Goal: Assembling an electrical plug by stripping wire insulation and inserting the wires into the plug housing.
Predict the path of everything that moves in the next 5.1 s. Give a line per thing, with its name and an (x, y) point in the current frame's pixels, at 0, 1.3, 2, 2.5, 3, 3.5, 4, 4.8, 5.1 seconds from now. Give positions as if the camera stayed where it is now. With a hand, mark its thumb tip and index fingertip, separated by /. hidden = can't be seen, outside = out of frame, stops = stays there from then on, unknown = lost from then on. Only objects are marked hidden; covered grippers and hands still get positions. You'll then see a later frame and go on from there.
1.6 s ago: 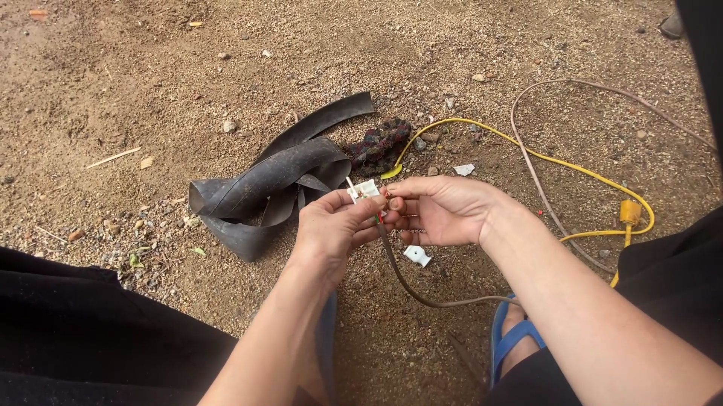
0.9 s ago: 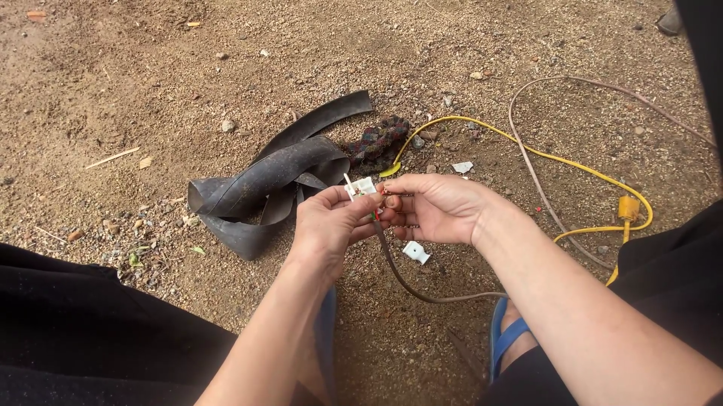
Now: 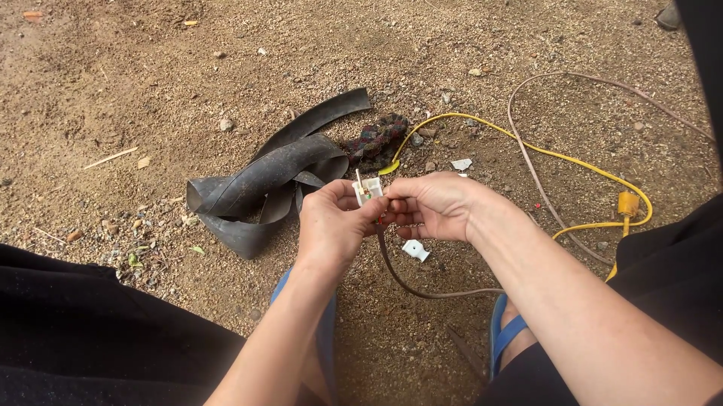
white plastic plug housing half: (368, 191) (347, 166) (338, 152) (339, 150) (343, 150) (346, 154) (325, 183) (322, 185) (321, 188)
brown cable with wired plug pins: (385, 254) (382, 230) (376, 221) (376, 220) (379, 221) (376, 223) (378, 226) (384, 237) (380, 239)
left hand: (390, 199)/(372, 193) (365, 171)/(355, 174) (355, 160)/(347, 160) (362, 157)/(349, 154) (365, 157)/(353, 156) (355, 164)/(348, 161) (311, 152)/(318, 163) (355, 161)/(348, 166) (352, 168)/(346, 167)
right hand: (382, 196)/(390, 200) (390, 152)/(367, 155) (371, 159)/(358, 148) (367, 149)/(359, 147) (373, 151)/(361, 147) (367, 154)/(363, 152) (369, 159)/(366, 150) (368, 173)/(360, 166) (362, 181)/(358, 178)

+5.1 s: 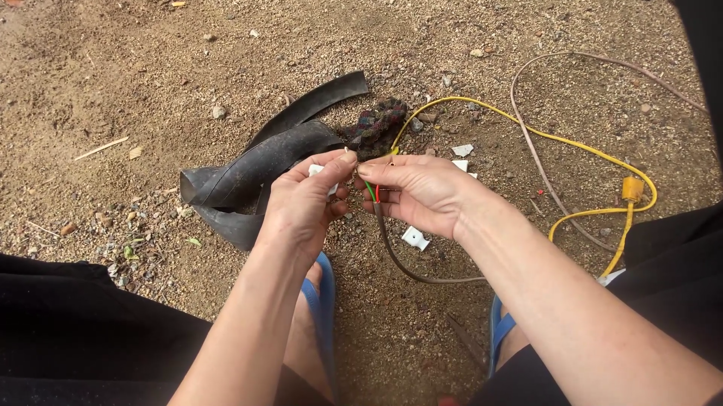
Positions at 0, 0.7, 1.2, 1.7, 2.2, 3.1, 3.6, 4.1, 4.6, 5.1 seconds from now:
white plastic plug housing half: (322, 177) (322, 186) (322, 187) (323, 188) (320, 185) (324, 189) (323, 194) stops
left hand: (354, 157)/(348, 155) (347, 159)/(339, 162) (349, 165)/(343, 165) (349, 163)/(342, 164) (347, 162)/(340, 162) (349, 162)/(345, 165) (346, 161)/(340, 166) (345, 166)/(339, 175) (348, 166)/(343, 169) (345, 165)/(340, 164)
right hand: (365, 170)/(361, 167) (359, 173)/(361, 168) (355, 181)/(359, 175) (358, 181)/(362, 174) (360, 171)/(360, 174) (359, 170)/(356, 183) (358, 161)/(354, 177) (355, 182)/(359, 176) (359, 177)/(358, 173) (359, 158)/(357, 154)

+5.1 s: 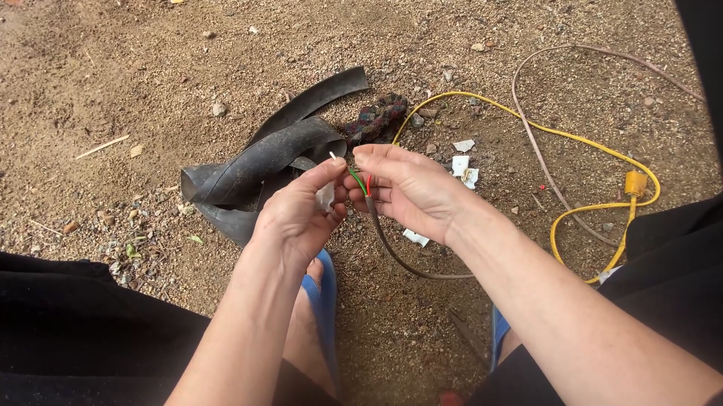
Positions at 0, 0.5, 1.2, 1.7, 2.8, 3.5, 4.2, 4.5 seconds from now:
white plastic plug housing half: (324, 196) (318, 189) (312, 186) (317, 189) (321, 180) (318, 177) (332, 184) (335, 186)
left hand: (343, 162)/(339, 161) (338, 159)/(330, 159) (331, 158)/(322, 158) (340, 163)/(334, 163) (354, 161)/(349, 164) (350, 157)/(346, 161) (361, 160)/(353, 162) (365, 161)/(357, 170)
right hand: (357, 155)/(356, 151) (393, 150)/(373, 181) (368, 147)/(352, 176) (360, 161)/(356, 169) (366, 155)/(370, 159) (366, 154)/(360, 155) (368, 158)/(357, 155) (371, 160)/(352, 159)

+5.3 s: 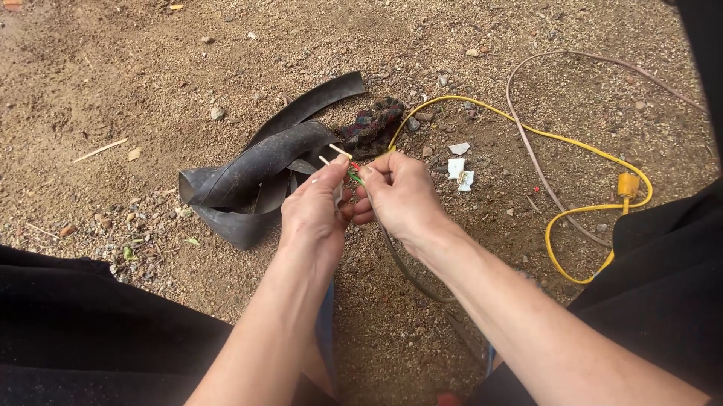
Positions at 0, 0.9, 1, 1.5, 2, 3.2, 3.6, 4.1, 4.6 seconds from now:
white plastic plug housing half: (338, 194) (325, 188) (324, 184) (336, 171) (334, 170) (337, 170) (346, 166) (355, 173) (357, 172)
brown cable with wired plug pins: (389, 245) (388, 232) (388, 229) (398, 216) (395, 217) (391, 224) (386, 225) (380, 226) (386, 228)
left hand: (348, 154)/(343, 162) (291, 155)/(332, 160) (300, 169)/(332, 159) (324, 171)/(334, 160) (328, 171)/(319, 155) (332, 173)/(321, 160) (344, 171)/(338, 164) (364, 182)/(349, 167) (356, 177)/(362, 163)
right hand: (370, 168)/(365, 172) (365, 154)/(366, 161) (367, 153)/(367, 159) (383, 136)/(384, 140) (381, 135)/(382, 142) (375, 149)/(374, 152) (369, 154)/(369, 155) (369, 162)/(369, 161) (369, 156)/(369, 151)

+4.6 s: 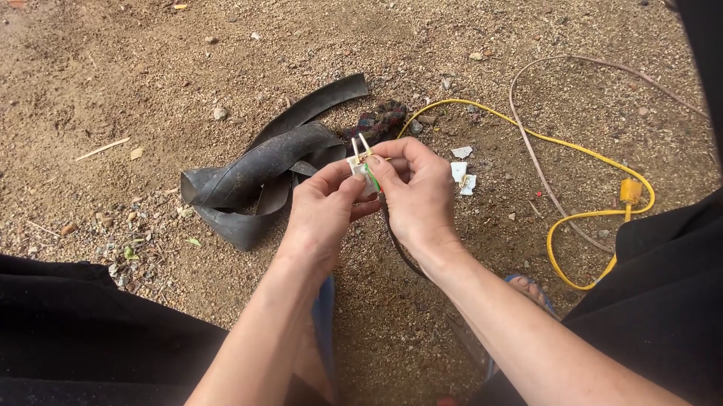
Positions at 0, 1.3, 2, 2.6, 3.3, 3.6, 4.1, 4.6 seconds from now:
white plastic plug housing half: (361, 173) (360, 166) (366, 163) (363, 161) (370, 179) (372, 197) (371, 198) (365, 200)
brown cable with wired plug pins: (390, 229) (386, 219) (393, 225) (391, 224) (402, 240) (403, 250) (406, 257) (399, 255)
left hand: (361, 178)/(367, 164) (359, 153)/(358, 151) (362, 158)/(358, 152) (363, 153)/(351, 139) (372, 182)/(360, 163) (368, 196)/(363, 181) (366, 195)/(358, 184) (363, 194)/(358, 192)
right hand: (374, 158)/(375, 153) (373, 147)/(371, 144) (374, 148)/(373, 151) (375, 141)/(372, 156) (382, 160)/(394, 179) (382, 182)/(392, 195) (387, 190)/(388, 193) (384, 202)/(381, 189)

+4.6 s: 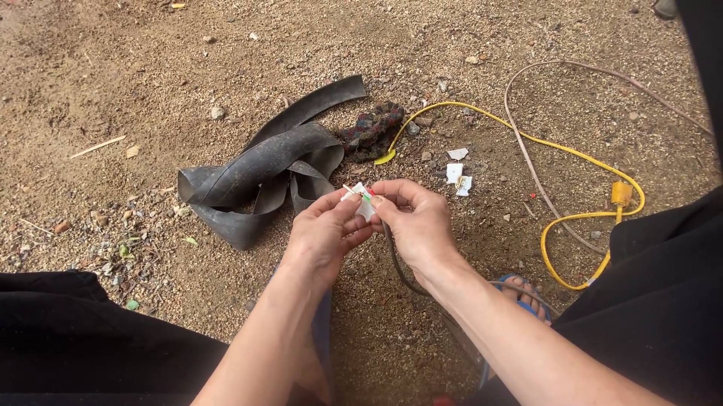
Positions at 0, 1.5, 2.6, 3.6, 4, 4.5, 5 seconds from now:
white plastic plug housing half: (360, 201) (377, 198) (373, 199) (378, 209) stops
left hand: (358, 195)/(353, 192) (372, 195)/(369, 181) (380, 193)/(367, 176) (386, 198)/(373, 190) (385, 200)/(372, 193) (377, 193)/(368, 190) (375, 193)/(367, 190)
right hand: (379, 202)/(376, 189) (392, 194)/(392, 192) (389, 158)/(384, 181) (380, 181)/(378, 183) (388, 188)/(387, 192) (375, 187)/(373, 190) (380, 183)/(380, 189)

